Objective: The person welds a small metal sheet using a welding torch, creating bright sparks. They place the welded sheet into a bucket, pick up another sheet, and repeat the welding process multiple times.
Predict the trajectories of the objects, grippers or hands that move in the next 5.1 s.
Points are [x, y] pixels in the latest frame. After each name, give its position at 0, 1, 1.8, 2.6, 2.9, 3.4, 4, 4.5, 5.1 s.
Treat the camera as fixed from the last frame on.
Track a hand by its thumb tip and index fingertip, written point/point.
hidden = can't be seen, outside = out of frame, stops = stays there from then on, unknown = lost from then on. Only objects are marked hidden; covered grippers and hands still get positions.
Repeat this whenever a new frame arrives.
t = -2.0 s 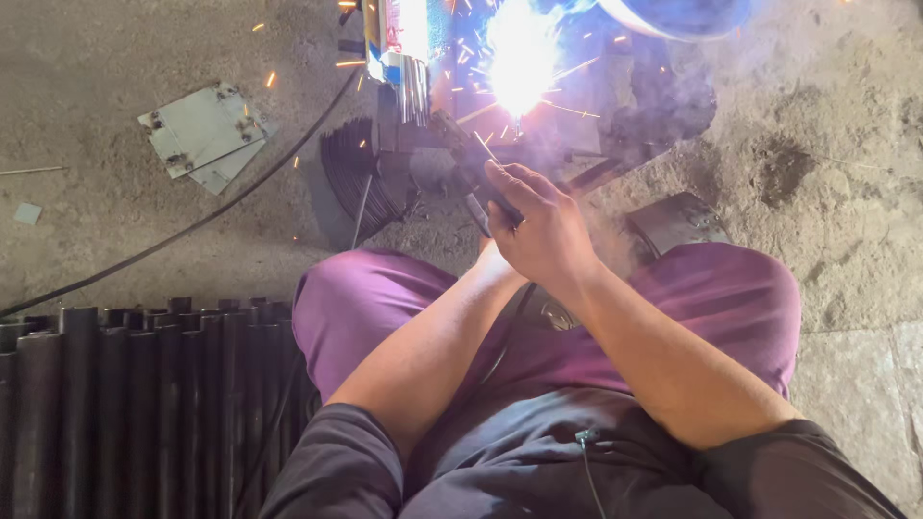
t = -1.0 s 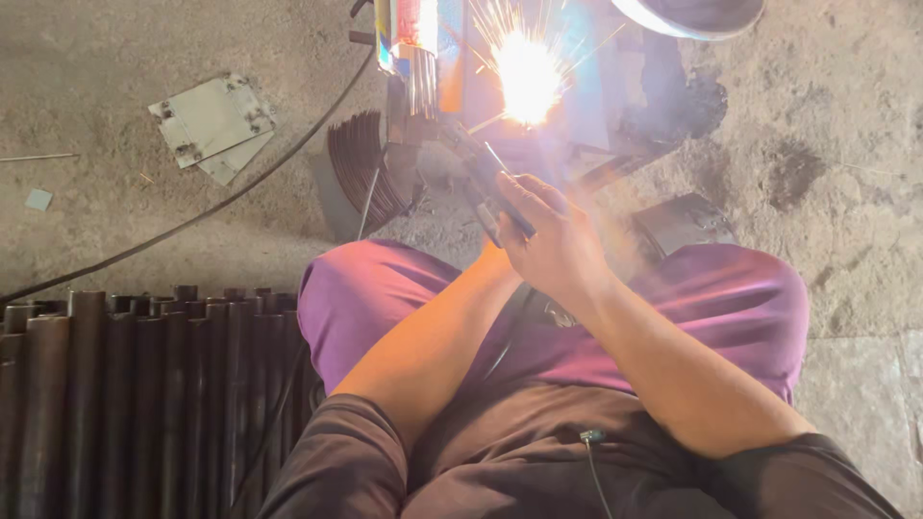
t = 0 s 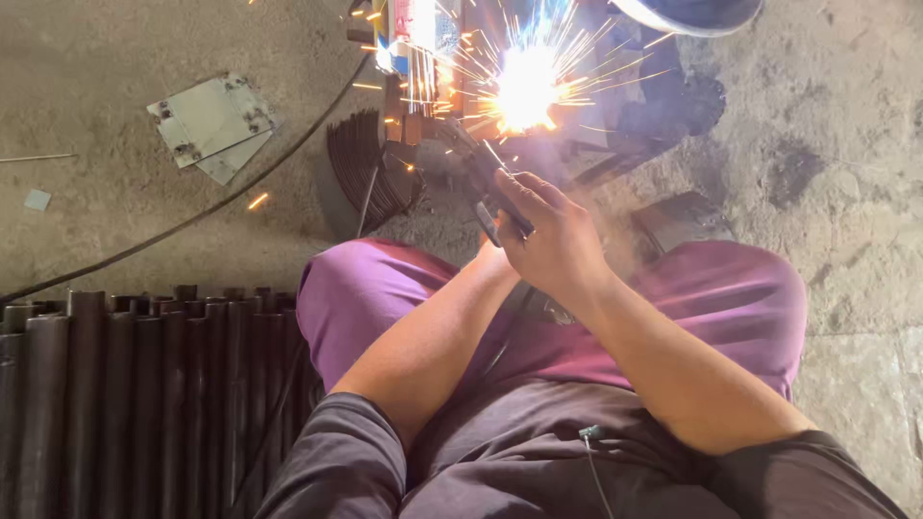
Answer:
welding electrode holder: [485, 177] [487, 180] [495, 177] [664, 180] [659, 182] [667, 184] [663, 181] [664, 184] [656, 182]
curved metal sheet with welded tab: [537, 72] [537, 72] [537, 72] [562, 76] [570, 79] stops
left hand: [502, 210]/[507, 181] [503, 198]/[514, 170] [537, 217]/[534, 195] [509, 197]/[489, 204] [505, 199]/[483, 202] [501, 199]/[479, 193] [503, 198]/[480, 210] [499, 196]/[477, 196] [499, 196]/[476, 196]
right hand: [504, 220]/[501, 173] [502, 218]/[499, 173] [515, 216]/[518, 168] [624, 209]/[682, 162] [618, 208]/[675, 165] [631, 207]/[669, 164] [627, 204]/[657, 164] [627, 209]/[654, 175] [617, 210]/[663, 165]

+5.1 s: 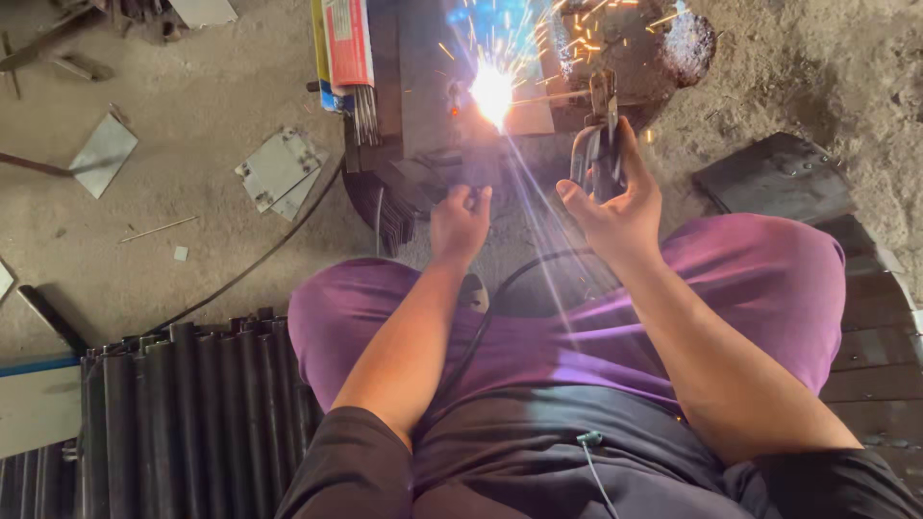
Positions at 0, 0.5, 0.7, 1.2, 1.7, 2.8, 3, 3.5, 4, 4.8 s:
welding electrode holder: [603, 141] [599, 143] [596, 142] [634, 128] [621, 113] [571, 110] [586, 107] stops
curved metal sheet with welded tab: [477, 72] [475, 72] [472, 73] [461, 74] [451, 102] [465, 104] [471, 100] [478, 99] stops
left hand: [488, 190]/[472, 195] [486, 187]/[468, 186] [484, 189]/[469, 198] [457, 177]/[492, 184] [390, 184]/[415, 202] [382, 176]/[387, 173] [389, 192]/[392, 183] [400, 194]/[404, 187] stops
right hand: [563, 184]/[610, 119] [560, 184]/[611, 115] [558, 185]/[612, 116] [624, 143]/[628, 138] [606, 154]/[609, 136] [553, 163]/[582, 105] [569, 148]/[588, 105] [573, 146]/[594, 101] [574, 147]/[593, 109] [574, 148]/[594, 110]

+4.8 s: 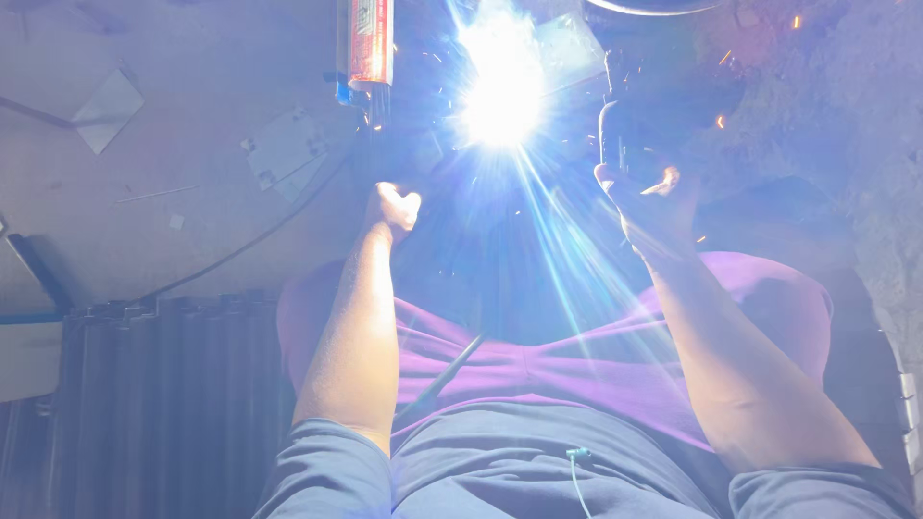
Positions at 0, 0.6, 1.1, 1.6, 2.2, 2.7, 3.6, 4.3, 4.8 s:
welding electrode holder: [617, 127] [618, 124] [774, 126] [845, 354] [837, 341] [786, 331] [707, 316] stops
curved metal sheet with welded tab: [513, 110] [513, 109] [529, 119] [529, 119] [536, 145] [562, 165] outside [870, 314] [836, 319]
left hand: [422, 192]/[420, 195] [425, 191]/[427, 191] [521, 303]/[510, 299] [498, 234]/[483, 237] [425, 193]/[439, 202] [508, 137]/[498, 145] [571, 175]/[572, 201] [489, 213]/[495, 217] [523, 205]/[528, 210]
right hand: [603, 171]/[627, 135] [597, 173]/[616, 121] [815, 115]/[772, 113] [854, 345]/[800, 347] [868, 336]/[871, 355] [832, 278]/[801, 276] outside [845, 319]/[829, 312] [780, 332]/[767, 328]

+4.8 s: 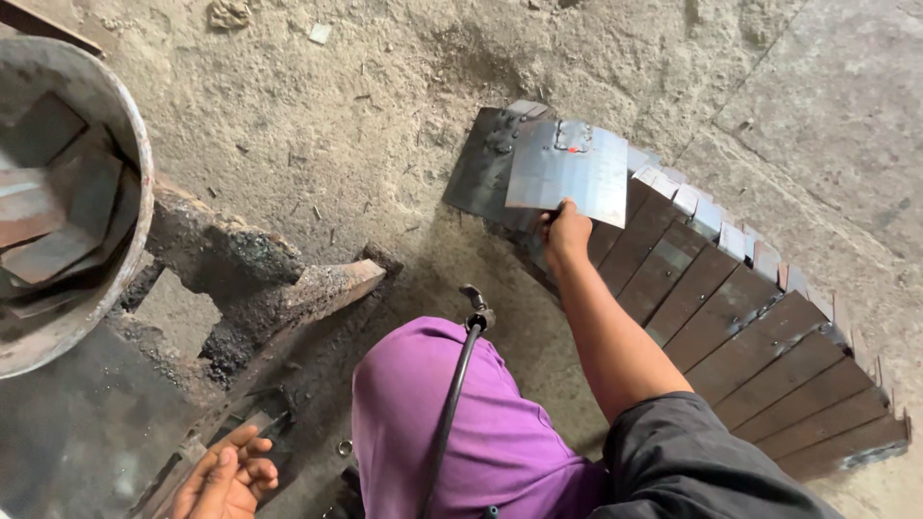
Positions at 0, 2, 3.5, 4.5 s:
curved metal sheet with welded tab: [568, 172] [455, 178] stops
curved metal sheet: hidden hidden [265, 506] [104, 472]
left hand: [226, 456]/[248, 433] outside outside outside
right hand: [567, 198]/[555, 207] [452, 224]/[444, 199] [331, 447]/[321, 413] [234, 492]/[214, 465]

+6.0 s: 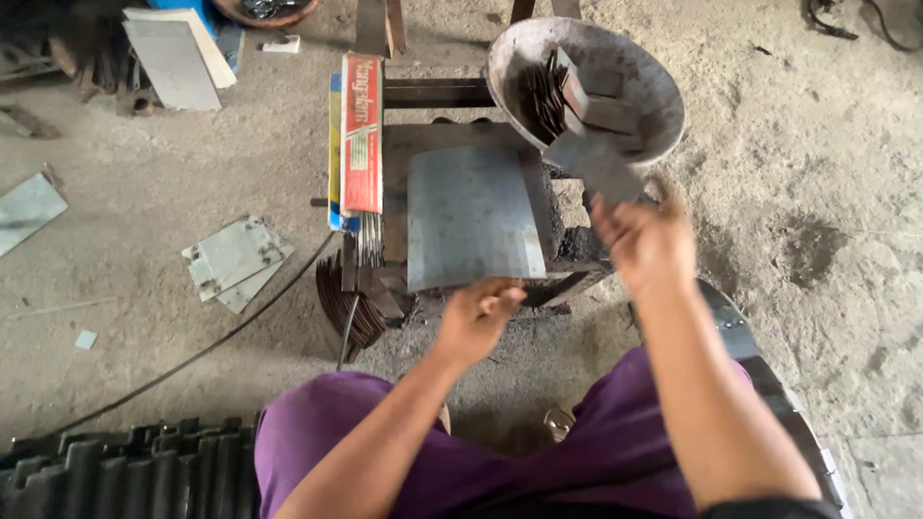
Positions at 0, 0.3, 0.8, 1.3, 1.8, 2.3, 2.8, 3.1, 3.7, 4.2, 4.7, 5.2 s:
welding electrode holder: hidden hidden hidden hidden hidden [716, 245] [636, 257] [632, 266] [575, 287] [576, 287] [573, 288] [572, 295]
small flat metal tab: [594, 166] [502, 275] [477, 272] [471, 270] stops
left hand: [514, 297]/[517, 287] [509, 295]/[511, 289] [477, 301]/[476, 289] [471, 298]/[467, 288] [473, 299]/[466, 286] [471, 299]/[461, 286] [469, 300]/[466, 290] stops
right hand: [622, 213]/[661, 182] [527, 325]/[557, 279] [769, 373]/[805, 356] [751, 404]/[732, 391] [845, 311]/[826, 307] [711, 270]/[722, 247] [598, 286]/[631, 254] [591, 298]/[625, 263] [555, 320]/[588, 270] [556, 323]/[589, 271] [555, 323]/[590, 270] [557, 329]/[573, 287]

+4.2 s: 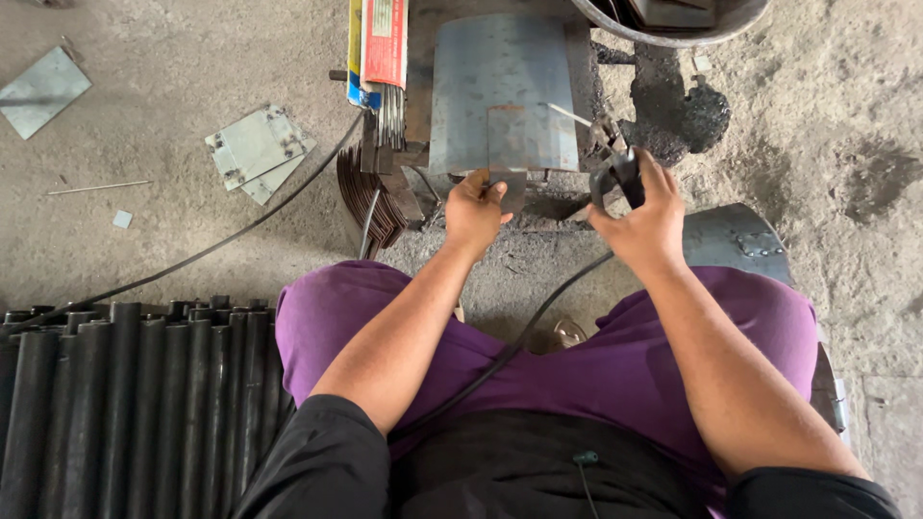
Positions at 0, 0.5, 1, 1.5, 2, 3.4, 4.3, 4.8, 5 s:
right hand: [594, 206]/[639, 149] [594, 207]/[640, 149] [595, 210]/[619, 163] [595, 205]/[629, 165] [578, 211]/[624, 155] [584, 217]/[609, 178] [587, 210]/[603, 180] [582, 208]/[606, 163] [581, 208]/[604, 163]

